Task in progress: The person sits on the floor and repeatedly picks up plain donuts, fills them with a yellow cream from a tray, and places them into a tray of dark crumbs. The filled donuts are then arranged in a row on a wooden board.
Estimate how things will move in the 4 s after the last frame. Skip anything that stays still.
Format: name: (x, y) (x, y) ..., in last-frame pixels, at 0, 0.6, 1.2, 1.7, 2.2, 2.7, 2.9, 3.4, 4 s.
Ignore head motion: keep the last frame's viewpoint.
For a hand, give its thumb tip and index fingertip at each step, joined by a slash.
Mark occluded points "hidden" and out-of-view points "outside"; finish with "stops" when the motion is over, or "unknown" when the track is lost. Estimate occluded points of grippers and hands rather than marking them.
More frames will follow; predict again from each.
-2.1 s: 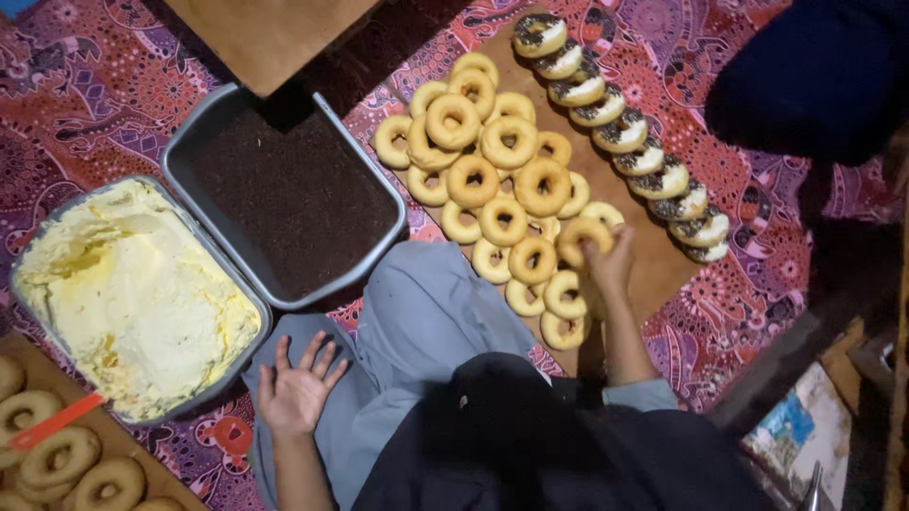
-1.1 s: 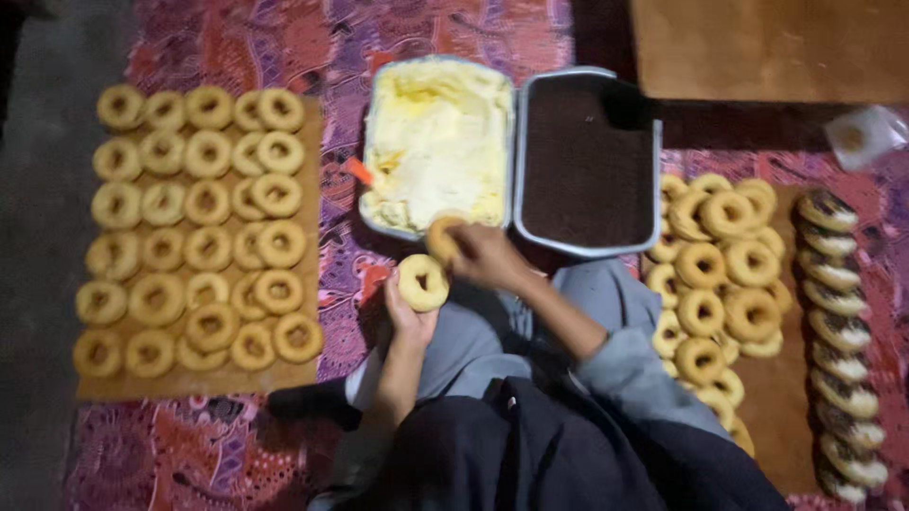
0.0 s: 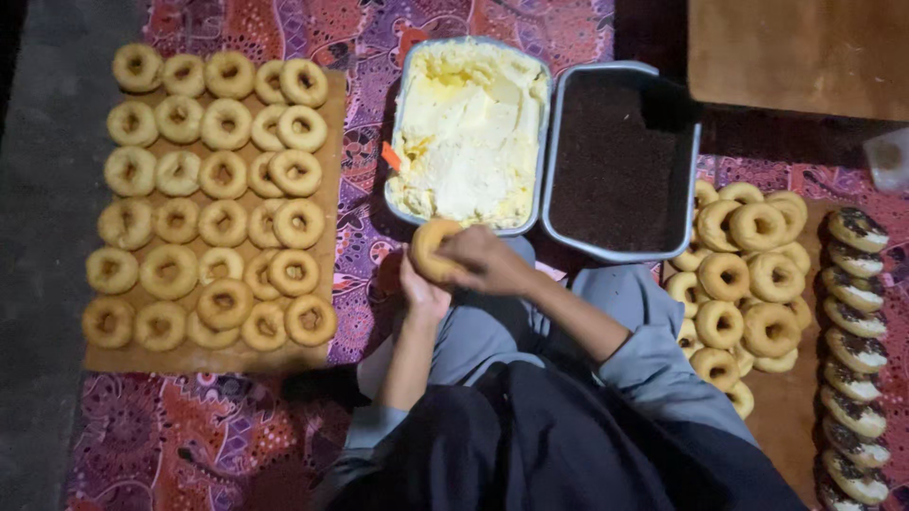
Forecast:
golden ring donut: (438, 250) (585, 201) (699, 298) (782, 480) stops
pale ring donut: (426, 264) (484, 263) (479, 264) (486, 264) (532, 303) (642, 224) (591, 205) (625, 212) (808, 447)
left hand: (406, 251)/(433, 233) (451, 250)/(476, 241) (449, 252)/(473, 245) (457, 250)/(479, 242) (509, 281)/(536, 285) (626, 387)/(630, 379) (625, 441)/(626, 432) (586, 414)/(595, 399) outside
right hand: (460, 255)/(455, 232) (577, 194)/(582, 178) (719, 321)/(716, 302) (810, 499)/(810, 490) (792, 428)/(796, 425) (658, 222)/(652, 210) (593, 206)/(596, 191) (658, 211)/(642, 199) (836, 466)/(837, 446)

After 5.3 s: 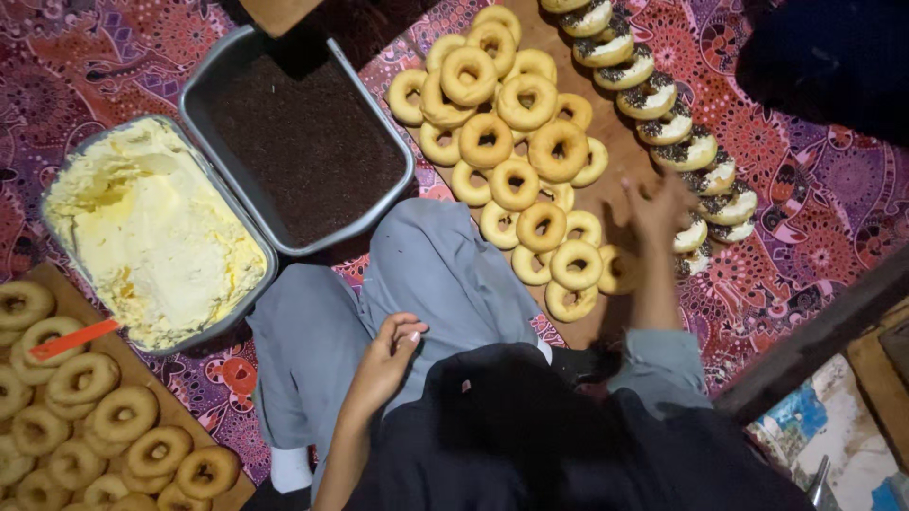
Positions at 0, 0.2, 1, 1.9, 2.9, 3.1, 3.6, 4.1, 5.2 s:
large golden-brown ring donut: (558, 150) (554, 145) (292, 324) (176, 356) (178, 366) (180, 352) (184, 340) (258, 316) (305, 311)
small pale ring donut: (588, 162) (555, 177) (354, 272) (134, 299) (166, 357) (176, 354) (231, 302) (291, 187) (630, 206)
left hand: (417, 337)/(418, 323) (417, 333)/(418, 317) (309, 313)/(300, 291) (180, 356)/(193, 322) (168, 352)/(205, 308) (182, 346)/(213, 305) (165, 340)/(194, 302) (248, 317)/(273, 289) (277, 305)/(311, 287)
right hand: (621, 185)/(659, 167) (562, 151)/(584, 148) (356, 236)/(346, 229) (177, 308)/(151, 297) (209, 368)/(180, 339) (211, 376)/(190, 337) (284, 310)/(240, 290) (299, 189)/(299, 173) (595, 193)/(589, 186)

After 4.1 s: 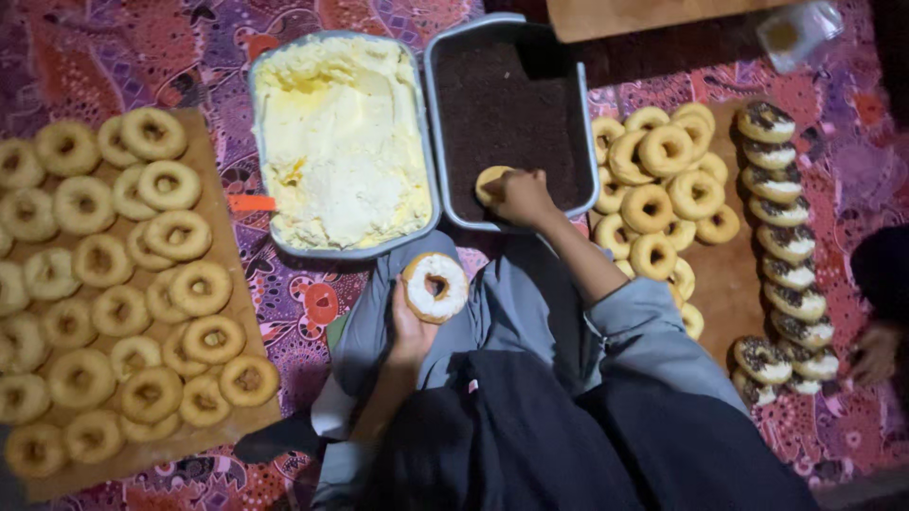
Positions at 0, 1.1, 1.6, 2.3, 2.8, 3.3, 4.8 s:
large golden-brown ring donut: (435, 287) (469, 301) (539, 166) (610, 244) (744, 300) stops
small pale ring donut: (496, 186) (757, 335) stops
left hand: (397, 279)/(428, 264) (447, 284)/(477, 280) (421, 273)/(446, 267) (404, 271)/(435, 265) (414, 266)/(444, 260) stops
right hand: (497, 190)/(497, 175) (740, 311)/(733, 302) (527, 175)/(523, 163) (647, 236)/(629, 227) (778, 304)/(777, 303) (741, 342)/(813, 320) (744, 236)/(752, 235)

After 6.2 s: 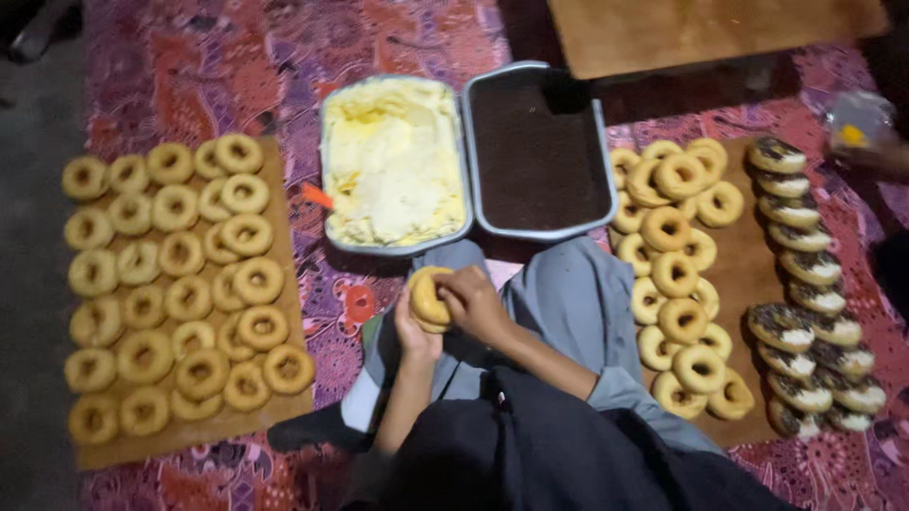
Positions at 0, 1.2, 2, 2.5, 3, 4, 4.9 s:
small golden-brown ring donut: (435, 294) (400, 248) (515, 286) (515, 297) (514, 289) (528, 271) (525, 279)
light golden ring donut: (425, 312) (403, 280) (474, 275) (468, 270) (460, 283) stops
left hand: (402, 287)/(419, 274) (363, 270)/(391, 251) (482, 287)/(484, 273) (460, 278)/(482, 266) (450, 280)/(476, 267) (446, 281)/(472, 269) (443, 282)/(470, 268)
right hand: (440, 295)/(439, 275) (418, 266)/(403, 246) (527, 275)/(512, 271) (507, 325)/(508, 296) (499, 318)/(497, 290) (499, 301)/(503, 272) (500, 299)/(506, 271)

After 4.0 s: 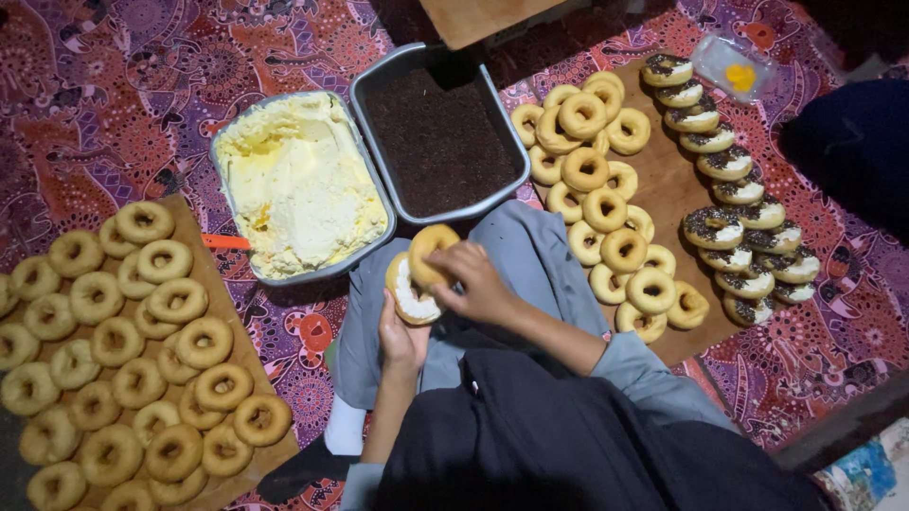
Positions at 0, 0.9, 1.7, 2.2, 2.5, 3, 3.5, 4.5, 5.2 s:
small golden-brown ring donut: (435, 255) (435, 263) (485, 219) (478, 167) (455, 131) (455, 165) (661, 192) (697, 202) (697, 202)
light golden ring donut: (413, 291) (410, 290) (421, 280) (421, 272) (421, 264) (421, 270) (416, 274) (447, 188) (486, 178)
left hand: (383, 291)/(406, 271) (380, 293)/(404, 271) (387, 276)/(417, 262) (389, 271)/(418, 257) (389, 264)/(423, 249) (387, 270)/(420, 258) (380, 271)/(410, 259) (407, 256)/(434, 252) (404, 253)/(428, 251)
right hand: (433, 293)/(426, 265) (434, 291)/(431, 262) (505, 221)/(495, 200) (502, 163)/(488, 152) (460, 143)/(458, 129) (474, 161)/(466, 154) (681, 198)/(683, 192) (469, 173)/(454, 171) (512, 171)/(496, 167)

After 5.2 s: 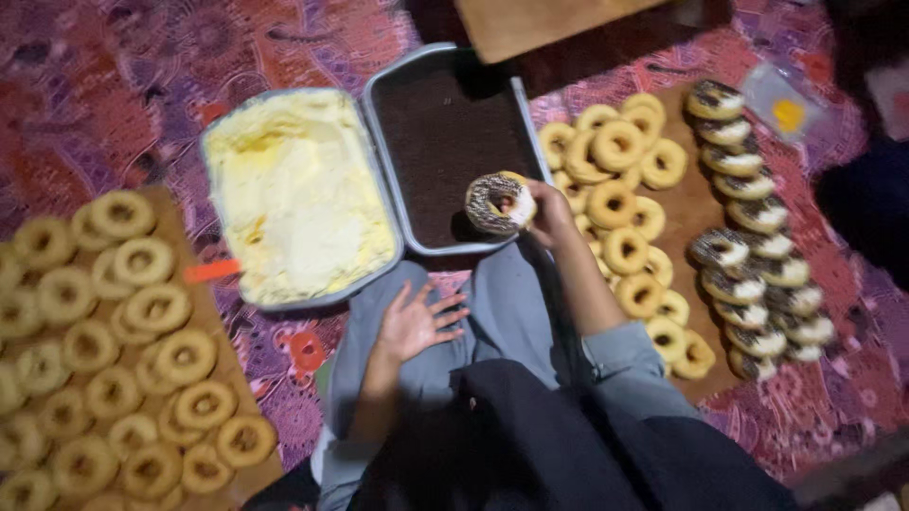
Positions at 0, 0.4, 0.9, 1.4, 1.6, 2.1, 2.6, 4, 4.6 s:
light golden ring donut: (500, 203) (698, 207) (712, 207) (704, 207) stops
yellowish ring donut: (662, 163) (662, 163) (662, 163) (683, 127) (647, 105) (477, 229) (311, 279) (339, 319) (366, 297)
golden ring donut: (638, 126) (638, 126) (638, 126) (638, 126) (585, 160) (453, 244) (323, 324) (345, 319) (367, 313)
left hand: (406, 281)/(434, 283) (401, 278)/(436, 275) (411, 269)/(448, 267) (411, 276)/(446, 270) (413, 276)/(448, 271) (420, 295)/(424, 268) (280, 343)/(302, 309) (298, 328)/(322, 298) (318, 324)/(344, 289)
right hand: (528, 191)/(510, 183) (714, 215)/(719, 205) (737, 218)/(744, 204) (677, 121)/(687, 125) (638, 110)/(631, 114) (484, 242)/(497, 209) (331, 297)/(318, 276) (375, 331)/(349, 313) (385, 335)/(367, 292)

